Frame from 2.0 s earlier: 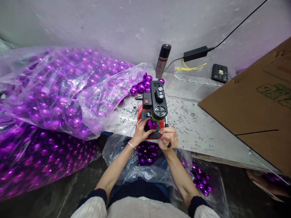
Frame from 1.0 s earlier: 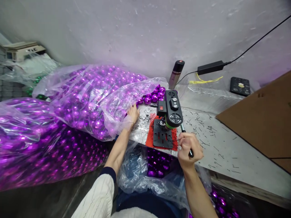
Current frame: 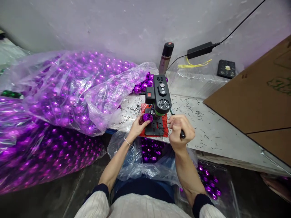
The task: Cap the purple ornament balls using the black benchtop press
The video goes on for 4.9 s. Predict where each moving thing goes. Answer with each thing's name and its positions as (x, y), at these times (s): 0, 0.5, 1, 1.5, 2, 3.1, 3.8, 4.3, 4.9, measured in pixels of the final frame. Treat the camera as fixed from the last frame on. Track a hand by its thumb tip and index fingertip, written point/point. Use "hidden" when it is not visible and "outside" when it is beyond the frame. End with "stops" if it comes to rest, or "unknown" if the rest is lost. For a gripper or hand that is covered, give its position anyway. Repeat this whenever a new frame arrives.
black press lever handle: (181, 131) (179, 133) (173, 136) (172, 136) (182, 131) (177, 134) (178, 133) (178, 133) (182, 130)
purple ornament ball: (147, 118) (155, 121) (155, 122) (155, 122) (155, 122) hidden hidden hidden hidden
purple ornament ball: hidden hidden hidden hidden hidden (130, 105) (138, 112) (138, 116) (152, 120)
left hand: (150, 121)/(146, 113) (158, 127)/(153, 116) (158, 127)/(153, 116) (158, 128)/(153, 117) (158, 129)/(153, 117) (132, 106)/(129, 101) (135, 111)/(139, 109) (138, 115)/(140, 111) (154, 126)/(153, 115)
right hand: (174, 120)/(169, 129) (173, 123)/(167, 130) (168, 131)/(164, 134) (170, 133)/(164, 135) (175, 120)/(169, 130) (172, 125)/(167, 133) (172, 124)/(168, 132) (173, 123)/(168, 131) (175, 119)/(170, 128)

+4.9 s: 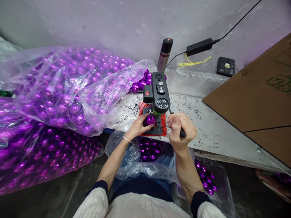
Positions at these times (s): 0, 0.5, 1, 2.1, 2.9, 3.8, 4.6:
black press lever handle: (181, 130) (179, 132) (175, 135) (171, 136) (176, 134) (176, 134) (181, 130)
purple ornament ball: (151, 120) (152, 119) (152, 119) (152, 119) (150, 156) hidden hidden
purple ornament ball: hidden hidden hidden hidden hidden (139, 101) (150, 119)
left hand: (153, 126)/(151, 114) (155, 125)/(153, 113) (157, 127)/(152, 115) (157, 128)/(153, 115) (149, 129)/(143, 113) (139, 100)/(139, 100) (153, 124)/(149, 114)
right hand: (173, 119)/(168, 129) (172, 121)/(167, 129) (169, 126)/(165, 132) (169, 132)/(163, 135) (171, 125)/(166, 133) (171, 124)/(165, 132) (174, 118)/(168, 127)

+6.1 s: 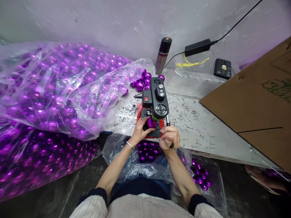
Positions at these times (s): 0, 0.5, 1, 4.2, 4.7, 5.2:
black press lever handle: (170, 140) (178, 139) (178, 139) (178, 132) stops
clear plastic bag of purple balls: (68, 88) (68, 88) (68, 88) (61, 85) (69, 84) (69, 84)
purple ornament ball: (152, 123) (152, 123) (154, 143) hidden hidden hidden
left hand: (155, 129)/(151, 117) (155, 129)/(150, 117) (154, 153)/(150, 133) (110, 111)/(107, 103) (118, 116)/(115, 111) (124, 119)/(119, 115)
right hand: (169, 137)/(162, 138) (173, 128)/(165, 135) (173, 128)/(166, 136) unknown

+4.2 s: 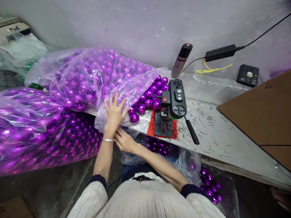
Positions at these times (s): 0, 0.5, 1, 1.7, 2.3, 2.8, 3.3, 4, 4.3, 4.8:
black press lever handle: (193, 132) (193, 132) (193, 132) (193, 132) (193, 132) (190, 138) (184, 139) (195, 136) (191, 139) (191, 138)
purple ornament ball: (135, 118) (135, 118) (137, 116) (159, 121) (165, 123) (165, 124) (165, 124) (163, 128) (162, 148) hidden
left hand: (129, 108)/(127, 101) (135, 113)/(132, 109) (140, 116)/(135, 112) (161, 123)/(155, 118) (168, 128)/(163, 118) (168, 129)/(164, 118) (168, 130)/(164, 118) (165, 136)/(161, 123) (157, 150)/(160, 143) (152, 113)/(144, 108)

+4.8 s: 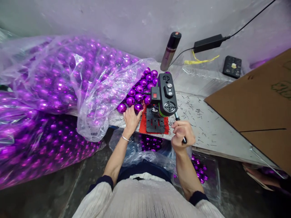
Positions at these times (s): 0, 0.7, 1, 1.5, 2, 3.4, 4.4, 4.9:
black press lever handle: (182, 136) (188, 133) (187, 134) (186, 135) (177, 136) (183, 136) (188, 134) (186, 135)
purple ornament ball: (130, 102) (151, 119) (154, 118) (157, 120) (156, 121) hidden hidden hidden
purple ornament ball: (138, 108) (138, 108) (138, 108) (138, 108) (138, 108) (138, 108) (152, 116) (157, 119)
left hand: (143, 110)/(135, 105) (154, 122)/(149, 115) (156, 124)/(152, 114) (159, 126)/(156, 114) (160, 126)/(156, 115) (152, 145)/(148, 128) (154, 119)/(148, 113) (159, 126)/(154, 114)
right hand: (179, 128)/(172, 134) (184, 122)/(177, 131) (182, 124)/(175, 132) (181, 125)/(174, 132) (174, 134)/(168, 135) (179, 127)/(173, 134) (183, 122)/(177, 132) (181, 124)/(174, 132)

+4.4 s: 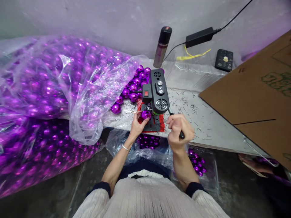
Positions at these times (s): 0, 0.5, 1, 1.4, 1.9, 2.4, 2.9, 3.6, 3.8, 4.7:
black press lever handle: (180, 131) (178, 132) (170, 134) (165, 133) (179, 132) (175, 134) (179, 131) (178, 133) stops
purple ornament ball: (145, 115) (151, 118) (152, 119) (152, 119) (152, 130) hidden hidden hidden hidden hidden
purple ornament ball: (116, 108) (116, 108) (116, 108) (116, 108) (116, 108) (124, 111) (133, 113) (150, 117) (150, 118) (145, 117)
left hand: (149, 118)/(142, 112) (154, 124)/(149, 113) (155, 124)/(150, 113) (155, 124)/(150, 113) (153, 137)/(151, 126) (119, 112)/(122, 105) (132, 112)/(131, 109) (154, 122)/(148, 112) (154, 124)/(149, 113) (147, 122)/(144, 113)
right hand: (174, 120)/(169, 130) (172, 122)/(166, 130) (167, 132)/(162, 133) (163, 133)/(159, 134) (175, 121)/(169, 131) (171, 124)/(167, 132) (174, 120)/(168, 131) (173, 122)/(167, 132) (172, 123)/(167, 132) (170, 124)/(166, 131)

